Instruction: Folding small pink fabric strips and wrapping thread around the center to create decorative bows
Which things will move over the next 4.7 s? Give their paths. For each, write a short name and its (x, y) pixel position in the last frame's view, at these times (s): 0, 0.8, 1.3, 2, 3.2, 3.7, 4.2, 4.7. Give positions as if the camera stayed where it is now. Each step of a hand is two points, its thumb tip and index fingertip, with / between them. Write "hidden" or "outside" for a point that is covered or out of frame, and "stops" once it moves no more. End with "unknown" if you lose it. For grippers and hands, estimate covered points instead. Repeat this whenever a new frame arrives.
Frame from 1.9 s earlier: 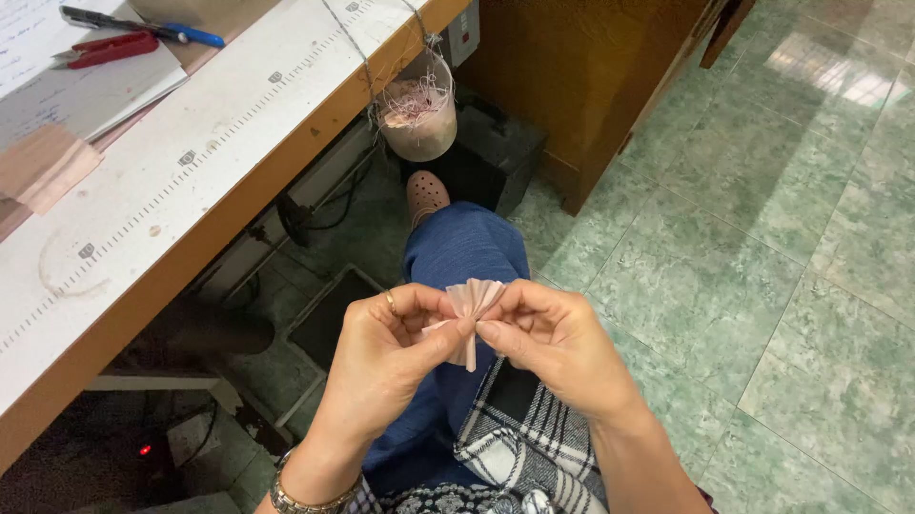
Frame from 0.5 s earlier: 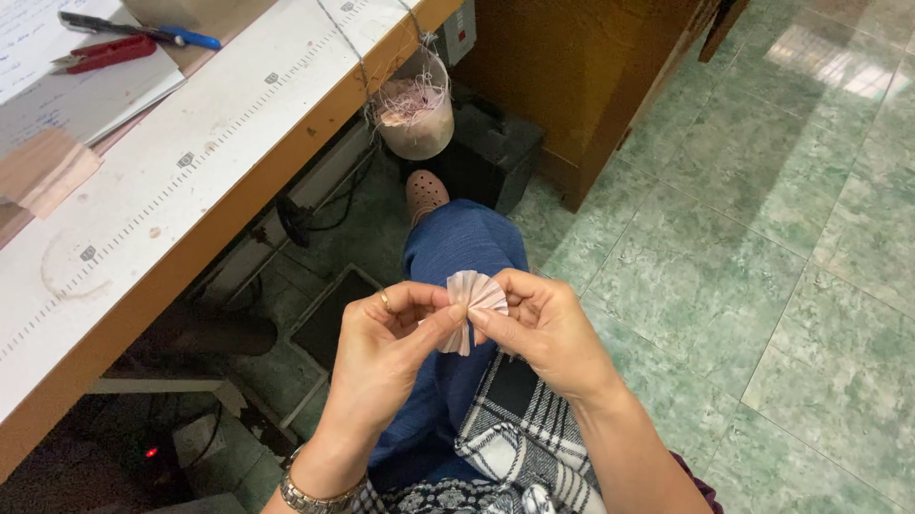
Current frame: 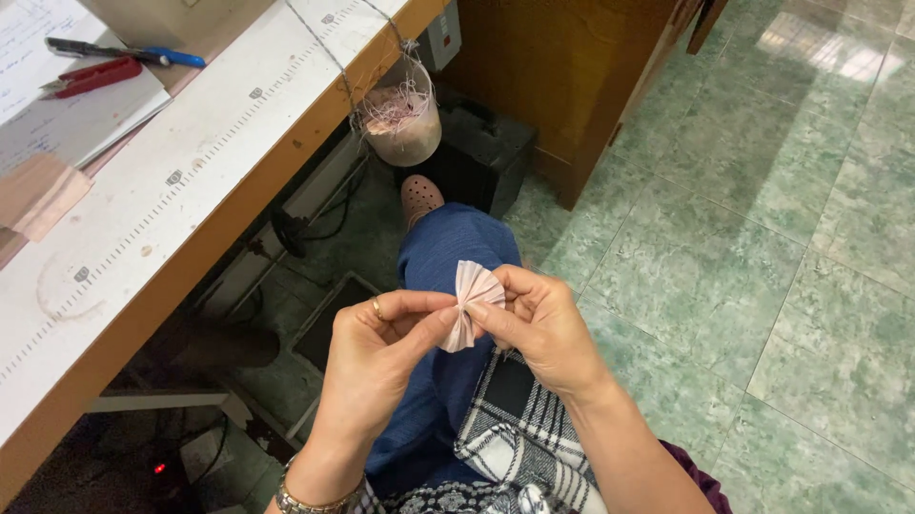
pleated pink fabric bow: (469, 303) (464, 305) (462, 281) (452, 272) stops
left hand: (455, 312)/(459, 305) (450, 301)/(438, 301) (450, 287)/(442, 281) (446, 294)/(444, 263) (435, 285)/(444, 272) (435, 286)/(441, 268) (435, 285)/(439, 268) (436, 282)/(444, 278)
right hand: (471, 307)/(476, 312) (467, 307)/(469, 307) (464, 278)/(467, 275) (458, 271)/(472, 245) (462, 280)/(453, 273) (461, 275)/(460, 277) (459, 274)/(456, 278) (462, 297)/(451, 275)

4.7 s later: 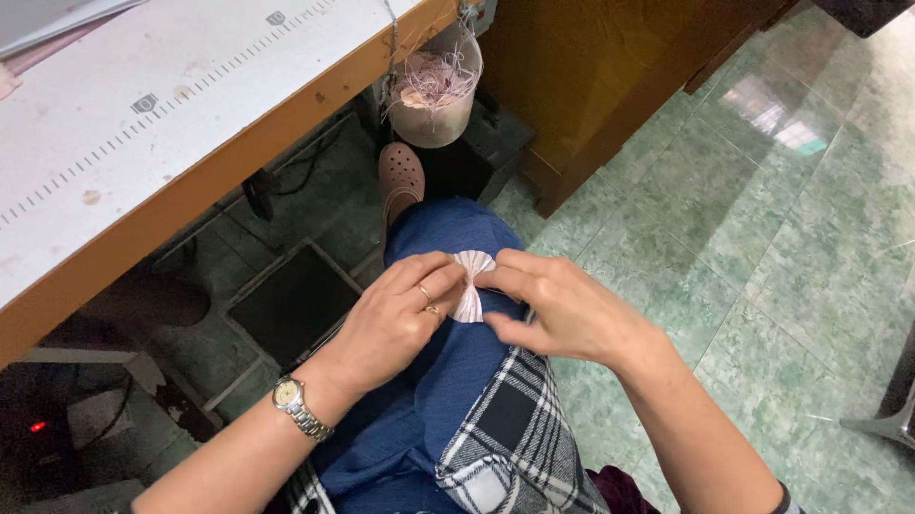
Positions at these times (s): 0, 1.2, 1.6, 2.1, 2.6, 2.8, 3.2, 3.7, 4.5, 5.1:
left hand: (453, 293)/(461, 291) (459, 295)/(470, 287) (455, 295)/(467, 291) (451, 292)/(470, 291) (454, 301)/(475, 291) (453, 303)/(473, 295) (441, 296)/(457, 271) (448, 281)/(458, 281) (452, 293)/(457, 297) (442, 280)/(451, 265)
right hand: (483, 317)/(474, 291) (476, 307)/(478, 289) (474, 301)/(485, 299) (493, 289)/(487, 288) (483, 298)/(475, 289) stops

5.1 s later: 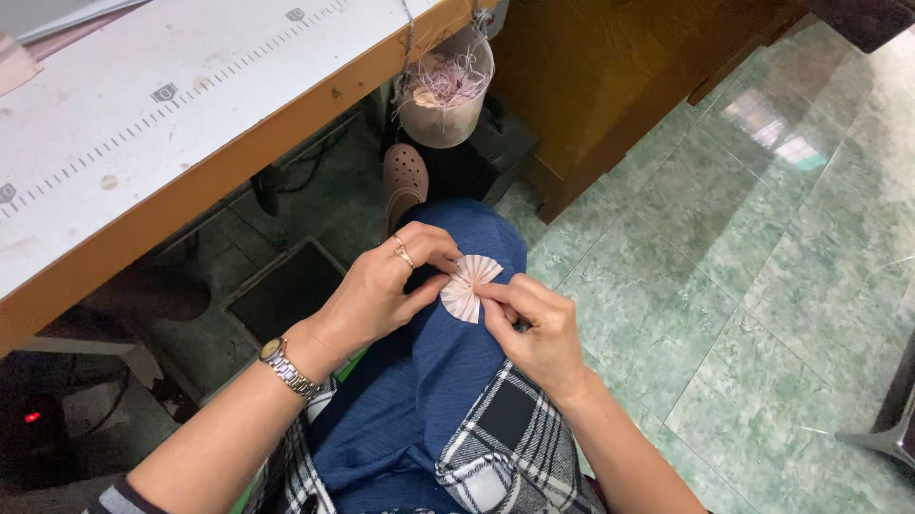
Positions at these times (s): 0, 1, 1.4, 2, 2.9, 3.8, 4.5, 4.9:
left hand: (449, 277)/(458, 262) (456, 277)/(452, 259) (458, 276)/(445, 266) (449, 277)/(448, 267) (476, 323)/(490, 307) (487, 338)/(495, 333) (456, 296)/(467, 293) (464, 305)/(485, 293)
right hand: (485, 297)/(472, 291) (482, 299)/(481, 287) (485, 298)/(483, 288) (484, 299)/(483, 288) (497, 291)/(478, 287) (498, 311)/(484, 289) stops

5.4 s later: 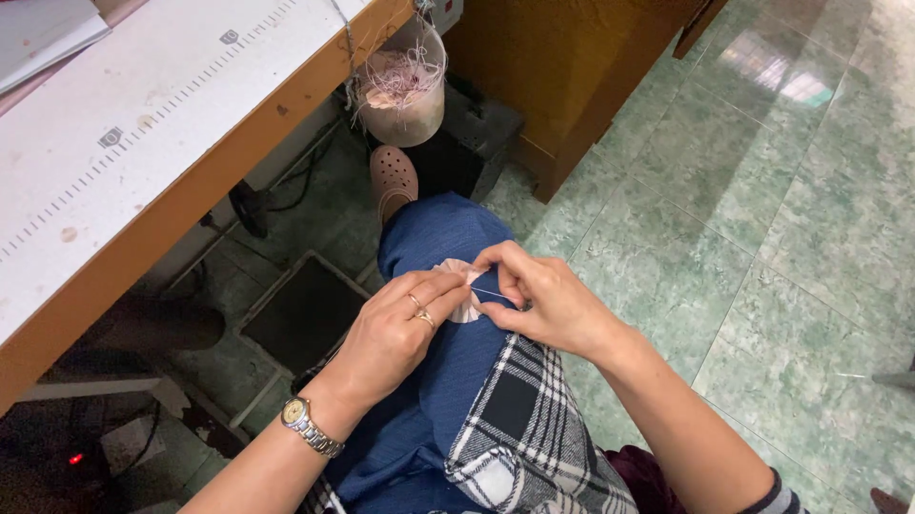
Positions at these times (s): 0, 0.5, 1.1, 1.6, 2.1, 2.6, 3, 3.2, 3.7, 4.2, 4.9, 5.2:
pleated pink fabric bow: (463, 287) (463, 287) (461, 286) (458, 287) (460, 286) (457, 286) (457, 286) (457, 286) (459, 285) (463, 286) (496, 367) (492, 374)
left hand: (448, 303)/(468, 292) (450, 303)/(470, 292) (440, 302)/(465, 290) (433, 294)/(440, 273) (437, 296)/(445, 280) (433, 293)/(437, 277) (433, 295)/(436, 282) (433, 294)/(435, 282) (430, 303)/(453, 297) (440, 312)/(459, 299) (501, 394)/(500, 390) (481, 386)/(486, 390)
right hand: (487, 309)/(478, 269) (489, 309)/(484, 260) (484, 309)/(473, 277) (484, 309)/(475, 282) (484, 309)/(476, 281) (482, 309)/(474, 281) (481, 309)/(474, 281) (482, 310)/(476, 283) (484, 307)/(475, 281) (482, 293)/(476, 287) (504, 379)/(503, 382) (510, 385)/(499, 384)

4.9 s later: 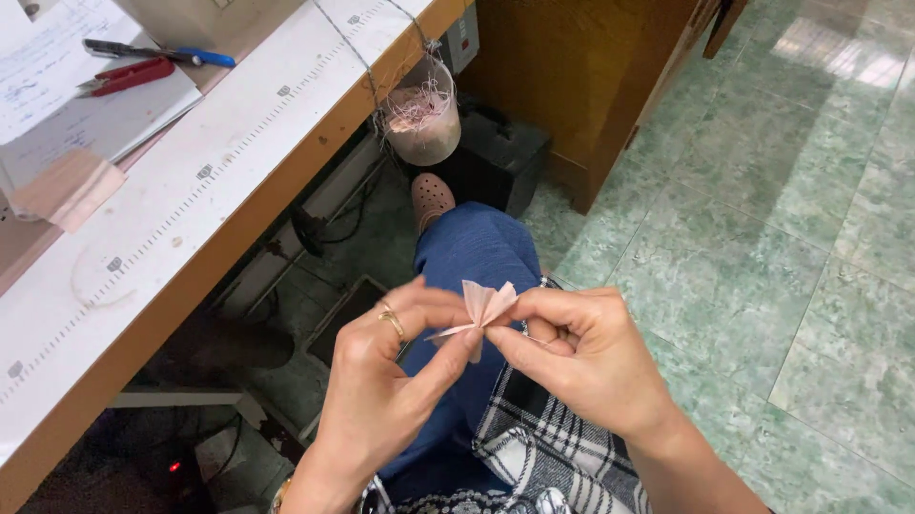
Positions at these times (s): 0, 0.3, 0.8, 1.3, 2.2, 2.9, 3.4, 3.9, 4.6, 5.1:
pleated pink fabric bow: (480, 317) (480, 325) (483, 323) (474, 324) (463, 319) (325, 290) (264, 294) (293, 293) (371, 326) (388, 342)
needle with white thread: hidden hidden hidden (528, 340) (517, 342) (464, 290) (520, 269) (559, 254) (408, 386) (396, 354)
left hand: (478, 333)/(480, 330) (468, 333)/(474, 339) (472, 335)/(470, 331) (474, 334)/(470, 327) (465, 330)/(456, 332) (328, 296)/(323, 298) (269, 299)/(264, 295) (294, 301)/(289, 302) (370, 333)/(369, 336) (383, 351)/(394, 348)
right hand: (492, 331)/(492, 334) (497, 335)/(488, 336) (492, 332)/(490, 338) (490, 336)/(488, 341) (477, 332)/(479, 335) (604, 298)/(599, 290) unknown

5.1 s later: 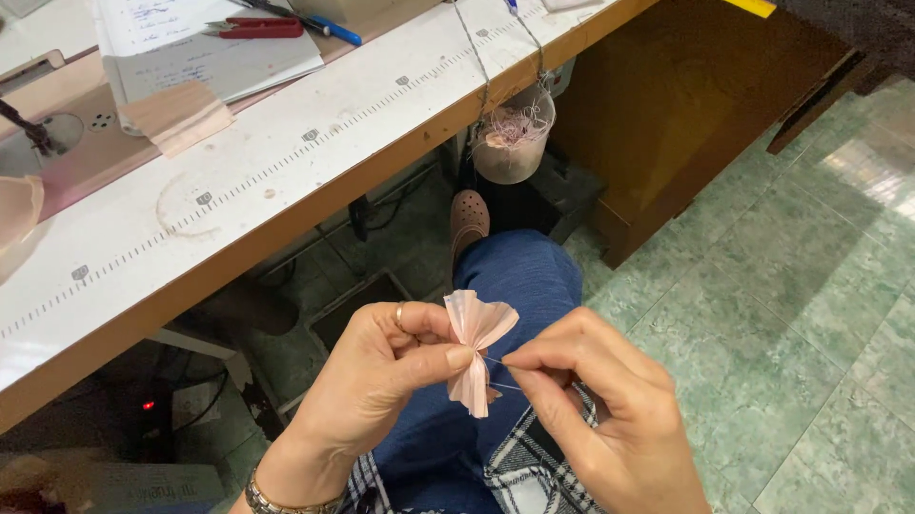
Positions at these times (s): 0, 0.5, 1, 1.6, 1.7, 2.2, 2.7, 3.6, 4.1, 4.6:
pleated pink fabric bow: (475, 348) (475, 349) (477, 352) (483, 356) (485, 356) (486, 357) (494, 356) (498, 350) (483, 321) (491, 335)
needle with white thread: (497, 364) (499, 362) (500, 363) (502, 364) (503, 363) (506, 360) (507, 362) (515, 356) stops
left hand: (472, 356)/(477, 356) (471, 356)/(477, 354) (474, 359)/(477, 357) (480, 365)/(480, 365) (482, 362)/(480, 366) (479, 361)/(479, 361) (487, 361)/(484, 360) (492, 354)/(483, 353) (475, 326)/(473, 334) (480, 351)/(484, 351)
right hand: (518, 367)/(510, 368) (523, 372)/(512, 370) (523, 371)/(515, 373) (522, 367)/(515, 371) (523, 364)/(514, 368) (522, 362)/(517, 368) (518, 359)/(515, 370) (512, 353)/(517, 369) (548, 352)/(547, 331) (512, 300)/(509, 290)

